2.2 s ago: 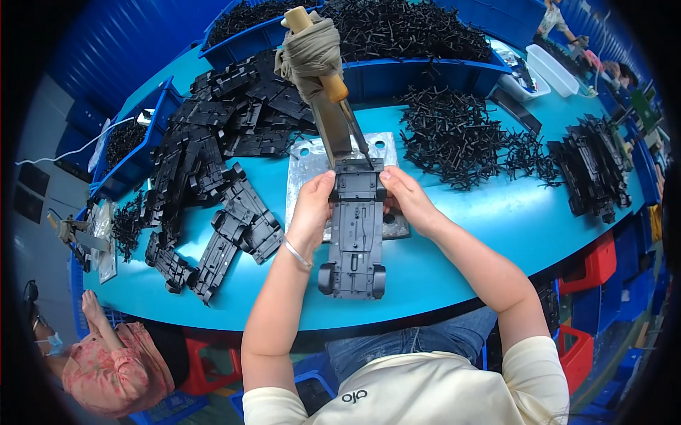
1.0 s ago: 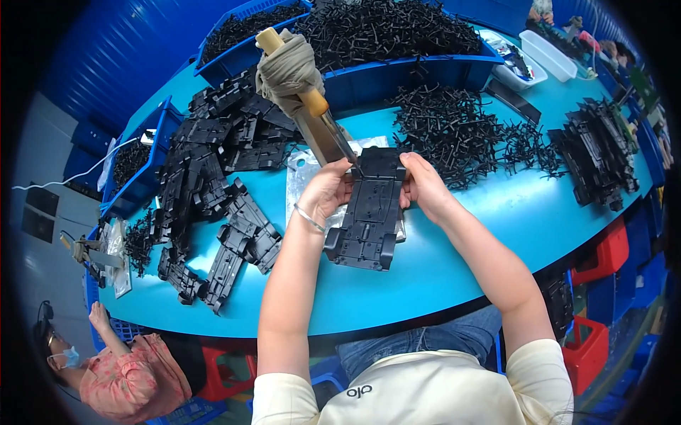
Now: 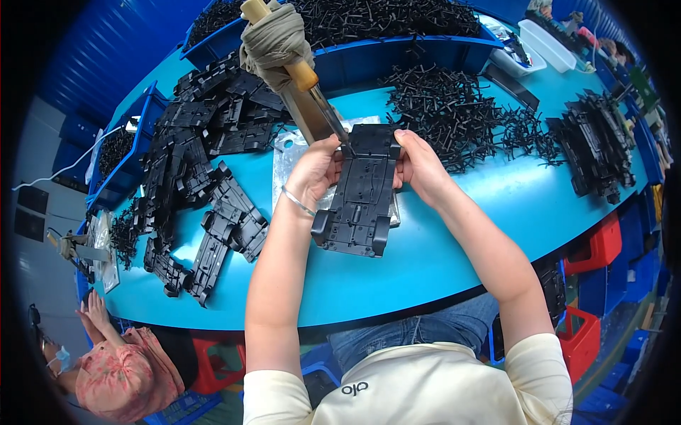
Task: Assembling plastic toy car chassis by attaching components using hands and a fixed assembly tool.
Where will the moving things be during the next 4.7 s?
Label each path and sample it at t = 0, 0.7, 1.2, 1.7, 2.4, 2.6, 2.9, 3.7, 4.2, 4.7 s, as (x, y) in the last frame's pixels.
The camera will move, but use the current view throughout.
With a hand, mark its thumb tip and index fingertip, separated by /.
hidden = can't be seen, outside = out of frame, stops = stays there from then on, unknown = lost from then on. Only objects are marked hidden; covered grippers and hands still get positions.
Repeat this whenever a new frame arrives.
black plastic toy car chassis: (362, 189) (362, 190) (359, 188) (350, 183) (347, 177) (346, 178) (344, 178) (345, 176) (337, 169) (333, 166)
left hand: (348, 132)/(351, 138) (346, 132)/(350, 138) (336, 134)/(348, 140) (339, 154)/(345, 152) (337, 151)/(343, 154) (336, 146)/(343, 147) (338, 147)/(345, 150) (336, 147)/(344, 149) (327, 158)/(315, 165) (323, 152)/(303, 163)

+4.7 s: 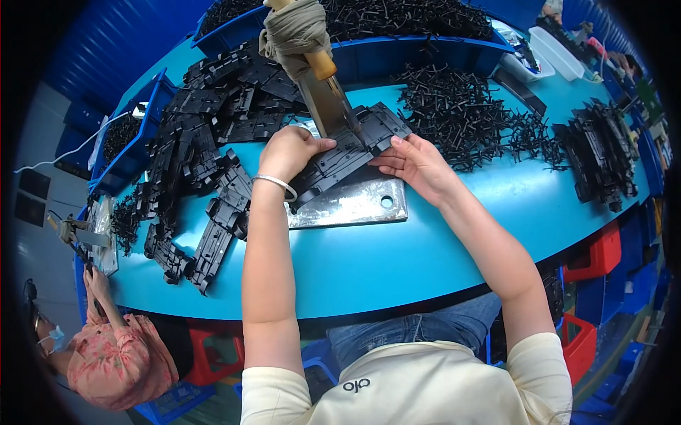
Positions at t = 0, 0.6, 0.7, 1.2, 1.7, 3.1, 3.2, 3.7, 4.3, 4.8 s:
black plastic toy car chassis: (343, 158) (343, 159) (344, 159) (340, 159) (341, 159) (429, 263) (433, 266) stops
left hand: (333, 145)/(312, 154) (333, 145)/(313, 154) (333, 144)/(313, 154) (331, 146)/(313, 155) (332, 147)/(312, 156) (416, 313)/(438, 245) (419, 313)/(442, 249) (429, 315)/(439, 259) (428, 322)/(440, 260) (434, 321)/(443, 262)
right hand: (394, 138)/(385, 141) (396, 137)/(387, 141) (396, 137)/(387, 142) (392, 136)/(384, 141) (393, 137)/(384, 143) (459, 212)/(453, 206) (462, 223)/(460, 216) (463, 238)/(462, 230) (464, 246)/(465, 234) (463, 244)/(474, 213)

